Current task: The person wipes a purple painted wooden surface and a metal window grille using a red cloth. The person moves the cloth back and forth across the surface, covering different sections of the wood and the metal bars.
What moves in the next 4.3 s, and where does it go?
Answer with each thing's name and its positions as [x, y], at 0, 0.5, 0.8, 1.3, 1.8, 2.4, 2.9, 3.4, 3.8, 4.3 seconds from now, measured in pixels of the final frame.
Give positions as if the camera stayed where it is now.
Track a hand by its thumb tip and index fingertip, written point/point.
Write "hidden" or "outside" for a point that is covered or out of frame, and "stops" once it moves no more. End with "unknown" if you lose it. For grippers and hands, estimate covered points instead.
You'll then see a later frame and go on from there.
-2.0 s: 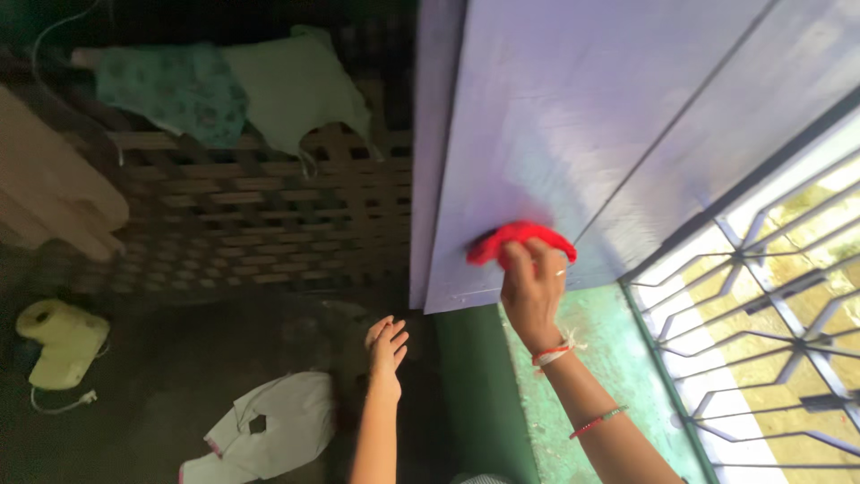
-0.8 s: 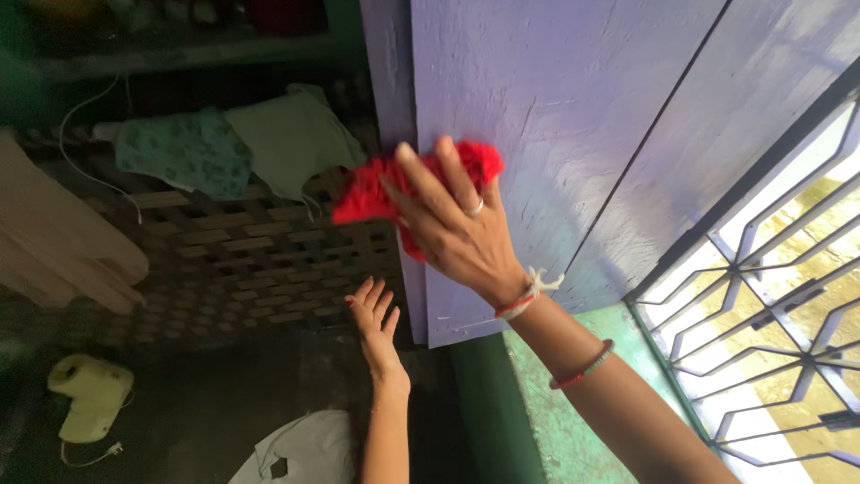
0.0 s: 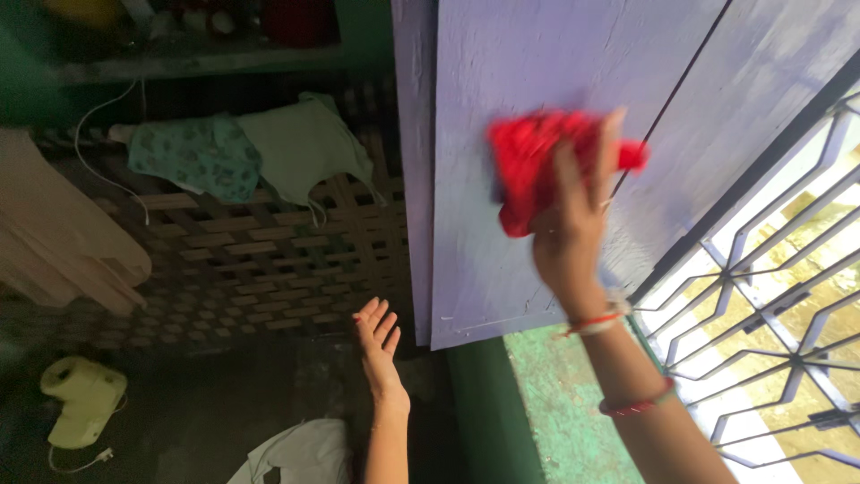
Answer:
red cloth: [551, 161] [477, 287] [520, 202] [604, 188] [646, 162] [709, 145] [749, 144] [750, 170] [743, 174] [828, 98]
left hand: [353, 317]/[376, 298] [364, 311]/[376, 295] [392, 285]/[391, 268] [448, 229]/[399, 202] [451, 243]/[403, 215] [450, 243]/[400, 216] [476, 227]/[389, 204] [473, 227]/[388, 206] [474, 152]/[388, 127] [482, 152]/[394, 123]
right hand: [546, 210]/[548, 158] [477, 306]/[466, 281] [496, 235]/[515, 204] [569, 213]/[609, 179] [602, 193]/[663, 162] [655, 164]/[727, 138] [717, 156]/[785, 144] [744, 176]/[774, 155] [731, 181]/[756, 162] [796, 139]/[827, 99]

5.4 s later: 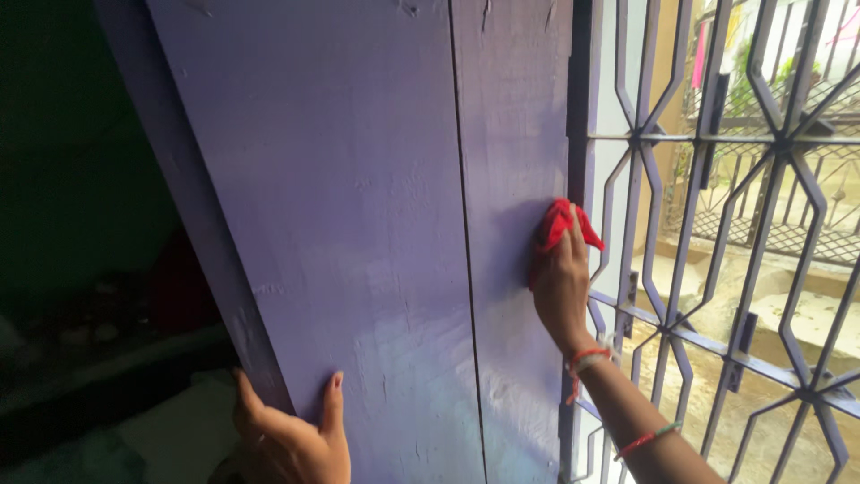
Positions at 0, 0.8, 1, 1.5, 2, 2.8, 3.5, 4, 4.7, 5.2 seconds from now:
red cloth: [562, 235] [473, 255] [510, 96] [377, 218] [273, 368] [266, 315] [388, 138] [418, 244] [496, 152] [429, 234]
left hand: [338, 380]/[244, 377] [252, 303]/[180, 286] [246, 300]/[173, 289] [208, 287]/[223, 295] [96, 342]/[181, 298] [70, 368]/[146, 328] [157, 332]/[150, 309] [280, 305]/[168, 283] [298, 304]/[198, 281] [296, 307]/[196, 284]
right hand: [552, 253]/[558, 223] [469, 277]/[461, 234] [473, 189]/[476, 125] [357, 260]/[332, 235] [284, 411]/[209, 412] [231, 380]/[229, 308] [345, 225]/[343, 154] [409, 306]/[386, 257] [456, 199]/[488, 135] [402, 295]/[411, 226]

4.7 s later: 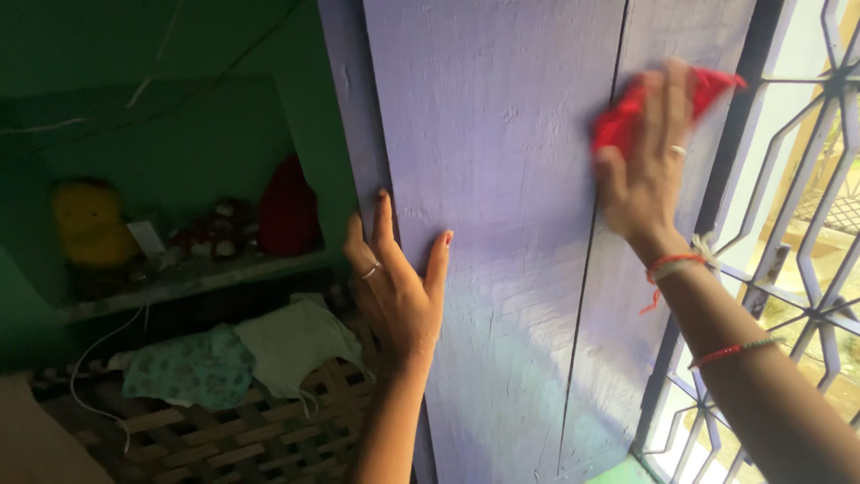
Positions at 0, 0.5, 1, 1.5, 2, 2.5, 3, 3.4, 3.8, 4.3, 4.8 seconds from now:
red cloth: [656, 110] [563, 189] [630, 265] [668, 202] [490, 238] [698, 166] [481, 298] [630, 230] [574, 216] [491, 335] [559, 266]
left hand: [447, 235]/[379, 201] [444, 238]/[377, 203] [448, 239]/[383, 205] [452, 242]/[387, 208] [440, 239]/[393, 207] [434, 239]/[387, 210] [387, 262]/[381, 259] [383, 291]/[391, 305] [385, 297]/[395, 312] [359, 354]/[374, 329] [387, 331]/[398, 343]
right hand: [601, 156]/[649, 92] [525, 246]/[547, 180] [585, 277]/[628, 241] [617, 237]/[658, 182] [456, 295]/[470, 228] [651, 184]/[700, 139] [457, 346]/[467, 294] [586, 263]/[625, 211] [527, 247]/[566, 203] [480, 372]/[468, 340] [517, 293]/[545, 256]

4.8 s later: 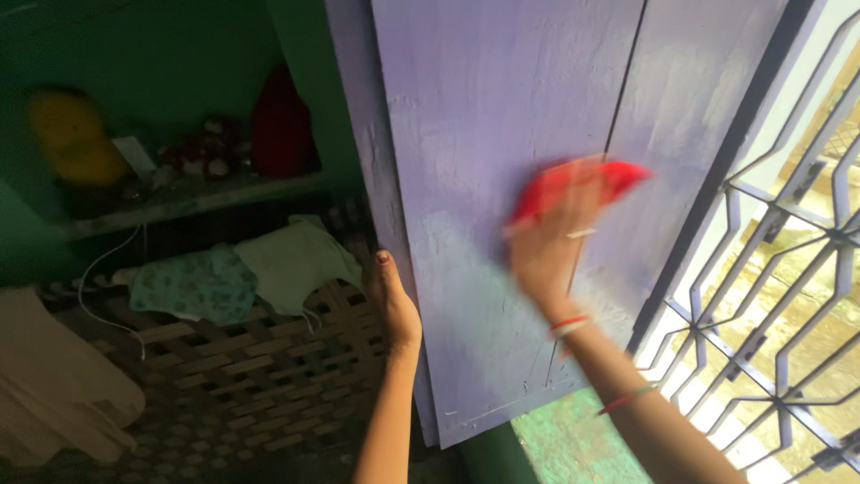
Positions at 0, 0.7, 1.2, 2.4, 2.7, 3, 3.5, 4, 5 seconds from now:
red cloth: [575, 188] [707, 177] [483, 290] [440, 330] [429, 262] [430, 297] [440, 357] [479, 390] [466, 373]
left hand: [381, 256]/[394, 269] [447, 256]/[370, 248] [448, 256]/[376, 241] [352, 336]/[352, 300] [348, 346]/[347, 316] [341, 358]/[342, 330] [346, 382]/[348, 359] [420, 386]/[423, 369] [450, 370]/[457, 355]
right hand: [525, 218]/[560, 176] [659, 194]/[709, 159] [461, 330]/[463, 293] [414, 358]/[414, 331] [405, 310]/[403, 271] [392, 323]/[399, 287] [418, 387]/[421, 353] [493, 387]/[484, 351] [516, 366]/[514, 334]

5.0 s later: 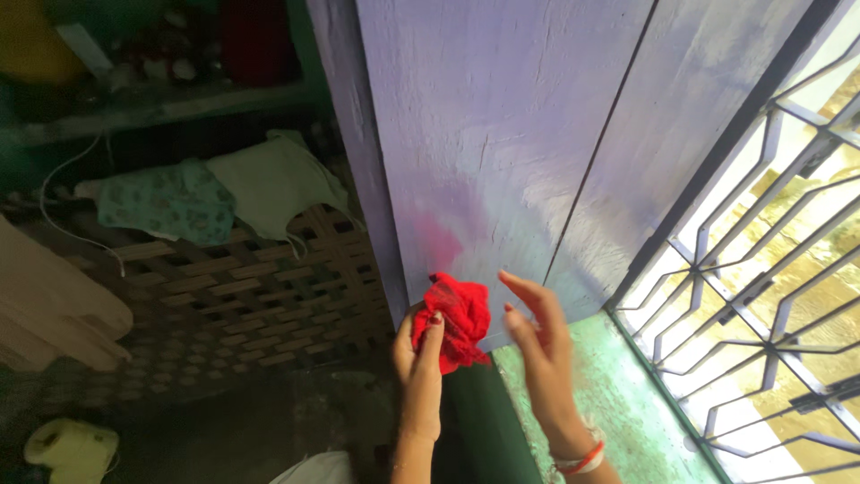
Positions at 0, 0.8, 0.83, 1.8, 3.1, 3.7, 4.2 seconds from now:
red cloth: [453, 320] [539, 222] [530, 233] [437, 396] [468, 289] [464, 266] [447, 208]
left hand: [436, 317]/[445, 301] [403, 308]/[391, 291] [404, 309]/[390, 291] [382, 293]/[363, 270] [416, 274]/[394, 281] [398, 274]/[400, 271] [401, 281]/[398, 272]
right hand: [508, 316]/[508, 282] [516, 234]/[546, 196] [505, 244]/[528, 208] [462, 384]/[445, 364] [479, 293]/[482, 241] [437, 281]/[431, 247] [449, 216]/[446, 182]

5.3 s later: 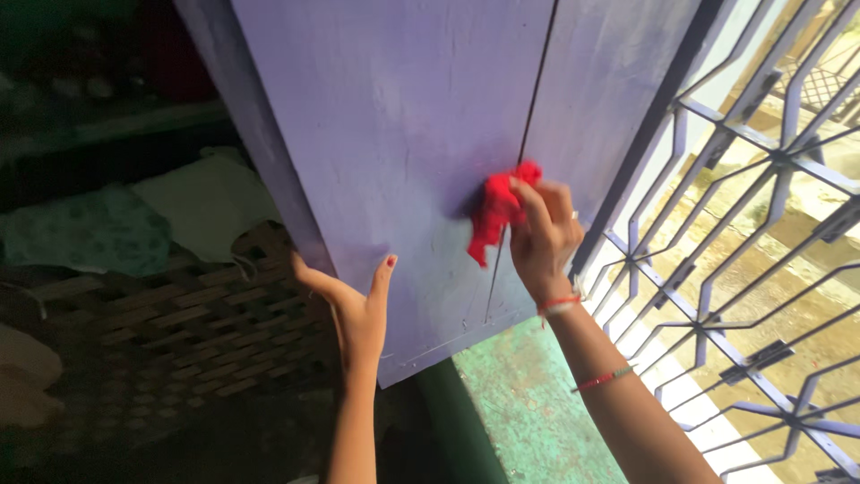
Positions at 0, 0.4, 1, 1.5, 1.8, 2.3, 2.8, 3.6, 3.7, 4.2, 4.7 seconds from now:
red cloth: [501, 206] [460, 299] [497, 240] [595, 185] [522, 235] [560, 236] [610, 178] [412, 274] [388, 304] [496, 242] [377, 269]
left hand: [390, 258]/[298, 245] [402, 260]/[304, 242] [400, 262]/[307, 240] [397, 265]/[304, 244] [395, 265]/[306, 244] [394, 265]/[306, 244] [395, 264]/[303, 244] [348, 286]/[340, 271] [347, 292]/[349, 280] [344, 296]/[354, 287] [317, 335]/[340, 312]
right hand: [523, 214]/[512, 194] [475, 299]/[460, 285] [504, 256]/[512, 230] [599, 194]/[609, 173] [529, 239]/[527, 227] [563, 241]/[576, 218] [602, 185]/[621, 159] [414, 292]/[401, 279] [396, 321]/[384, 309] [486, 269]/[489, 247] [392, 297]/[377, 277]

